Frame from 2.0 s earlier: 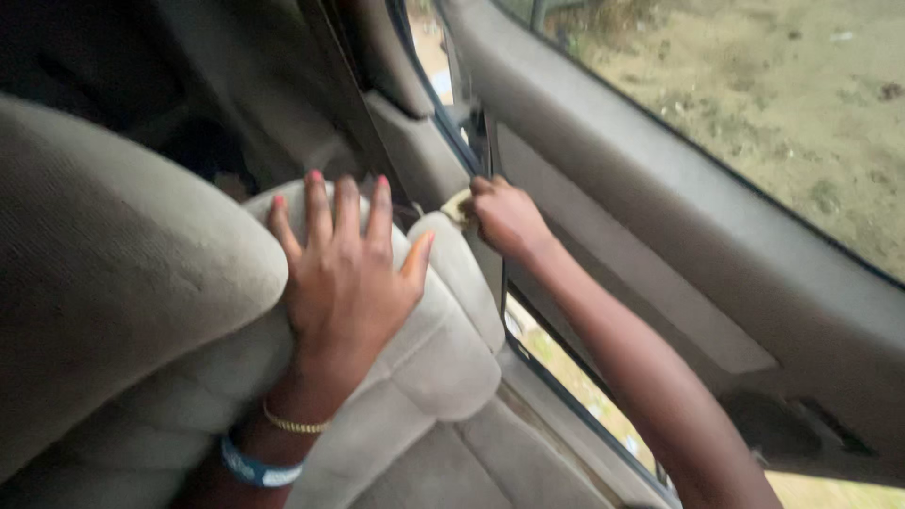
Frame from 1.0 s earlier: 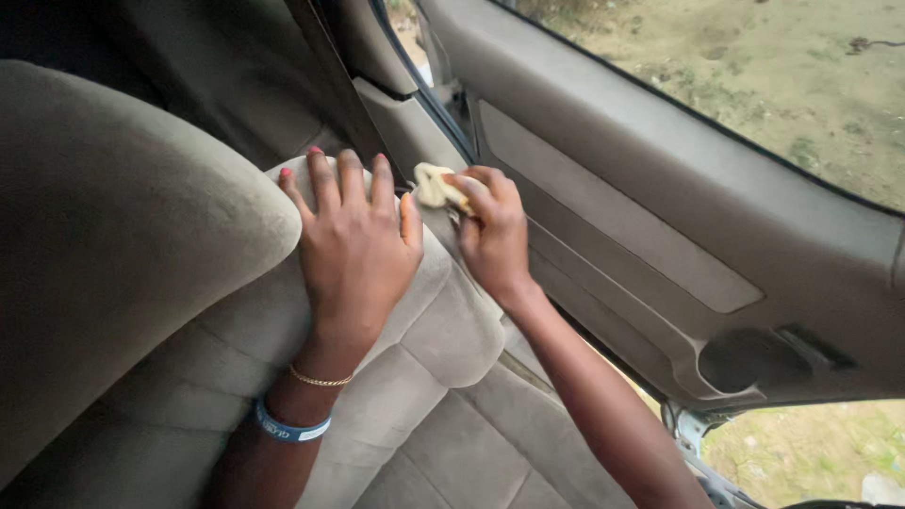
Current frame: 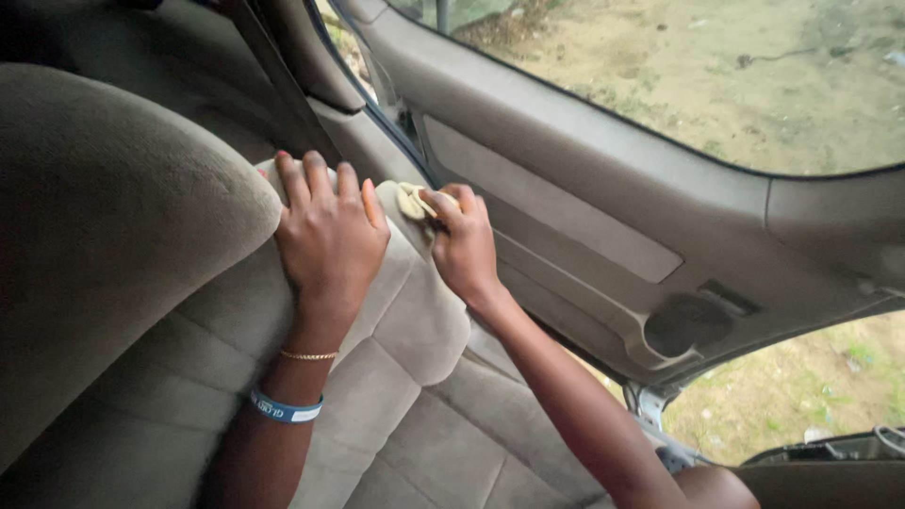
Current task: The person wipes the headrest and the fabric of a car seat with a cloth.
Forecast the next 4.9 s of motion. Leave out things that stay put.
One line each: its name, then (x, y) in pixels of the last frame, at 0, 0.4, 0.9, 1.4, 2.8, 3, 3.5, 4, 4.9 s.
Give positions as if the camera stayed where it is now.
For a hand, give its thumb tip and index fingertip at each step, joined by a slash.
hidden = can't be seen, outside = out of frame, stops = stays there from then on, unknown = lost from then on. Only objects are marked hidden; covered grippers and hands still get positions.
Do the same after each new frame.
pale yellow cloth: (417, 202) (408, 206) (418, 210) (422, 241) outside outside outside outside outside
left hand: (366, 183)/(335, 172) (367, 183)/(337, 173) (377, 182)/(345, 171) (385, 206)/(359, 166) outside outside outside outside outside
right hand: (444, 228)/(422, 188) (416, 233)/(406, 199) (424, 238)/(417, 204) (436, 262)/(426, 235) outside outside outside outside outside

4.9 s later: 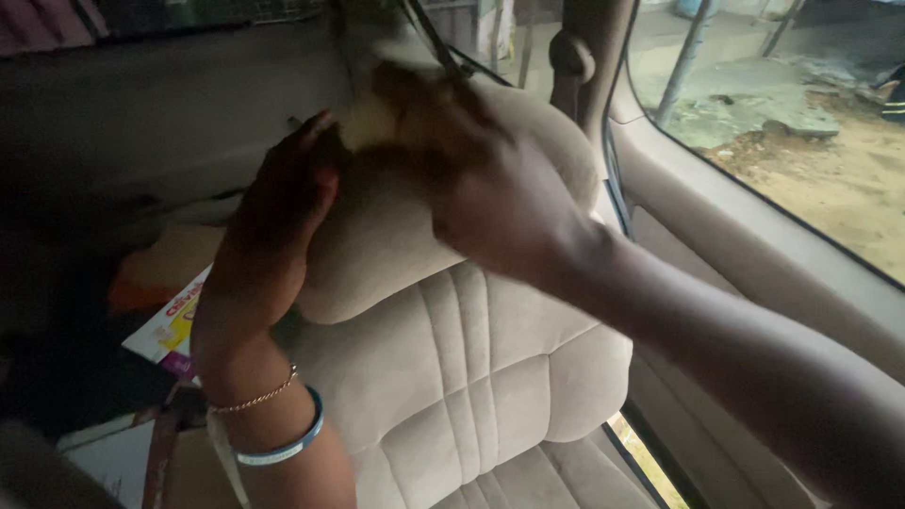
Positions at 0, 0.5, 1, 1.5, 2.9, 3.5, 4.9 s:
pale yellow cloth: (371, 124) (383, 169) (362, 113) (293, 161) (365, 313) (365, 329) (456, 206)
left hand: (321, 178)/(335, 122) (181, 168)/(262, 118) (156, 203)/(256, 131) (121, 173)/(222, 135) (352, 283)/(296, 134) (377, 244)/(308, 122) (411, 248)/(322, 125)
right hand: (453, 159)/(377, 143) (461, 181)/(376, 135) (414, 152)/(368, 126) (331, 220)/(306, 158) (377, 354)/(361, 348) (375, 371)/(358, 353) (464, 231)/(467, 214)

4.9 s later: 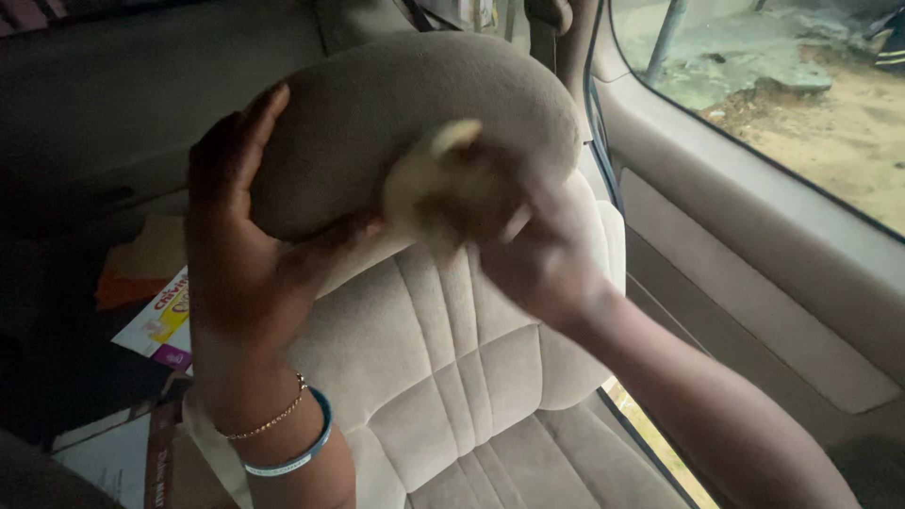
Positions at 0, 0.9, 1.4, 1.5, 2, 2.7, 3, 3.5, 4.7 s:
pale yellow cloth: (428, 181) (475, 146) (510, 122) (494, 161) (486, 102) (528, 124) (558, 178) (557, 197) (478, 230)
left hand: (382, 227)/(278, 98) (411, 173)/(312, 89) (424, 176)/(345, 94) (422, 176)/(344, 96) (436, 177)/(345, 93) (447, 178)/(343, 90) (451, 186)/(352, 85) (458, 199)/(356, 80) (383, 220)/(222, 121)
right hand: (439, 207)/(440, 189) (482, 188)/(445, 182) (495, 175)/(484, 165) (478, 204)/(454, 208) (492, 119)/(481, 93) (524, 159)/(527, 157) (532, 207)/(533, 190) (537, 210)/(547, 206) (454, 256)/(453, 246)

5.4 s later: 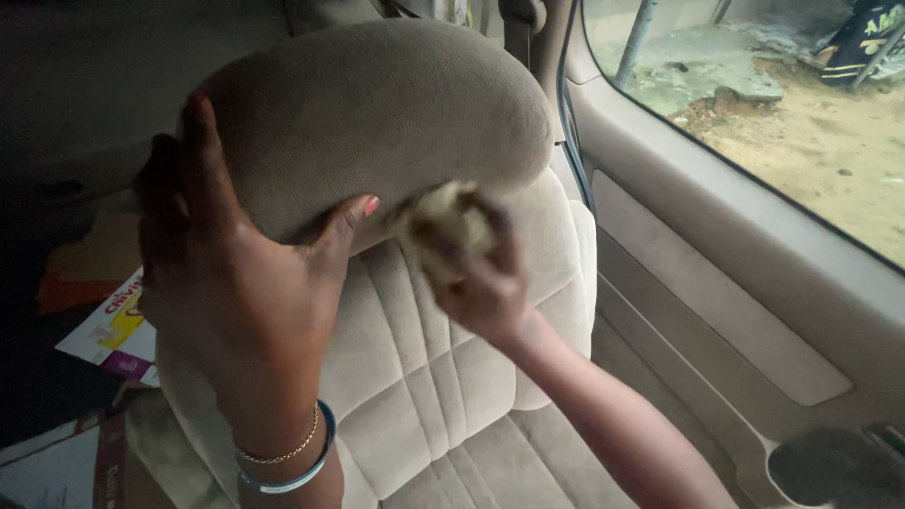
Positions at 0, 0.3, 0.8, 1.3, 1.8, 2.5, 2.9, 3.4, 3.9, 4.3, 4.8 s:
pale yellow cloth: (445, 226) (445, 223) (448, 240) (429, 247) (501, 221) (545, 201) (556, 177) (561, 147) (564, 166) (563, 207) (571, 244)
left hand: (368, 217)/(190, 108) (361, 205)/(186, 102) (373, 208)/(211, 119) (373, 209)/(207, 122) (394, 209)/(349, 166) (507, 225)/(511, 196) (537, 262)/(514, 194) (562, 265)/(524, 188) (557, 270)/(516, 194) (565, 259)/(526, 195) (562, 256)/(533, 185)
right hand: (411, 247)/(418, 231) (422, 242)/(439, 251) (450, 258)/(446, 220) (425, 278)/(422, 250) (498, 243)/(497, 219) (530, 229)/(529, 197) (543, 211)/(541, 171) (541, 188)/(547, 146) (560, 214)/(552, 164) (553, 244)/(559, 200) (573, 263)/(566, 240)

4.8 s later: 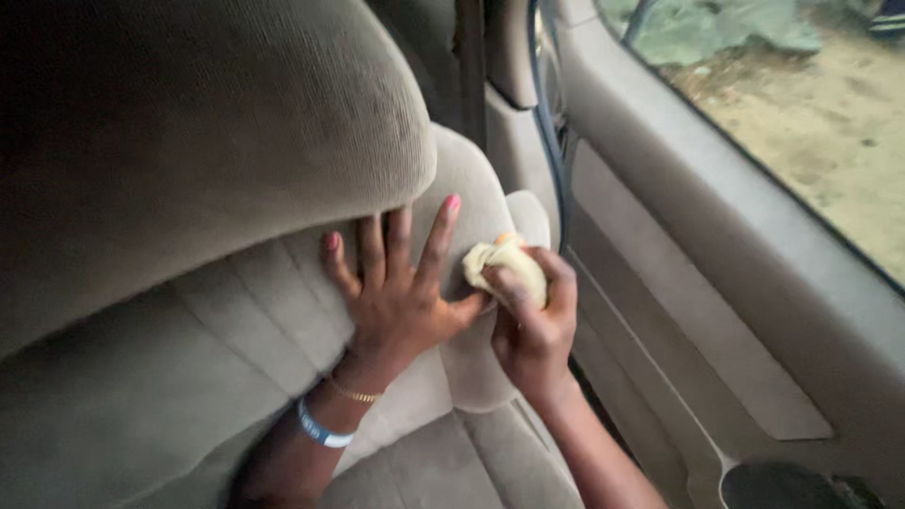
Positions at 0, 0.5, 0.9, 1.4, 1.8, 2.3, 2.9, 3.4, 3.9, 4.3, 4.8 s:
pale yellow cloth: (503, 269) (519, 249) (508, 338) (366, 460) outside (123, 379) (141, 384) (75, 403) (96, 485) (224, 407) (263, 382)
left hand: (496, 280)/(452, 200) (484, 269)/(449, 204) (468, 307)/(452, 251) (369, 468)/(352, 428) outside outside outside outside outside (167, 473)/(128, 433) (204, 459)/(185, 414)
right hand: (508, 289)/(495, 267) (523, 283)/(512, 252) (495, 364)/(489, 335) (397, 443)/(367, 422) outside/(312, 470) (152, 395)/(138, 385) (155, 399)/(157, 380) (91, 425)/(90, 394) (146, 505)/(117, 505) (244, 430)/(249, 385) (309, 404)/(283, 390)

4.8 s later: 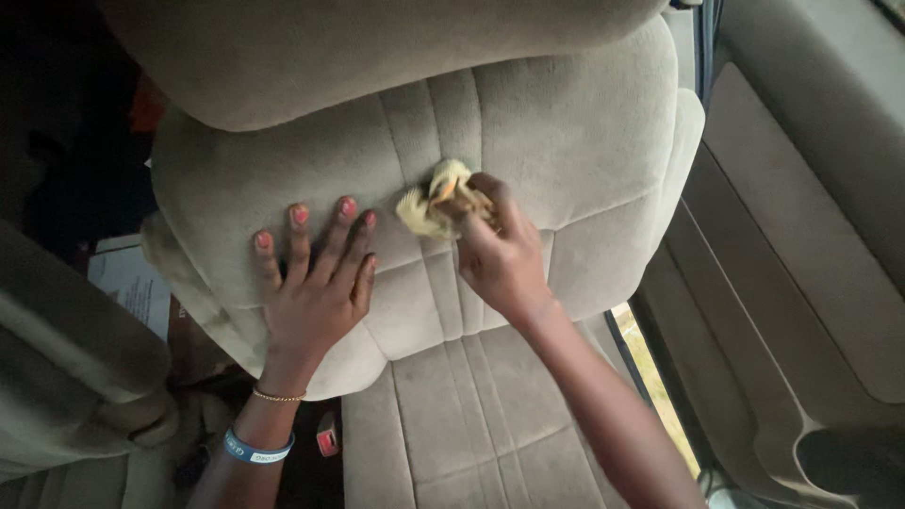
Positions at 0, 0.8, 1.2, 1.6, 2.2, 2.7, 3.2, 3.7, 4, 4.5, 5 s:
pale yellow cloth: (441, 202) (429, 279) (481, 247) (459, 264) (477, 237) (494, 237) (518, 242) (506, 257) (518, 259) (516, 283) (491, 283)
left hand: (372, 257)/(369, 213) (378, 266)/(368, 216) (377, 264)/(368, 216) (378, 261)/(368, 214) (378, 256)/(371, 211) (397, 260)/(371, 213) (452, 280)/(432, 247) (454, 283)/(453, 251) (457, 288)/(457, 258) (457, 294)/(457, 266) (465, 301)/(464, 270)
right hand: (471, 235)/(458, 212) (460, 303)/(440, 288) (512, 278)/(490, 247) (493, 292)/(476, 269) (501, 264)/(488, 240) (514, 242)/(500, 243) (544, 274)/(532, 248) (527, 286)/(518, 261) (535, 282)/(530, 265) (529, 304)/(528, 275) (515, 310)/(505, 286)

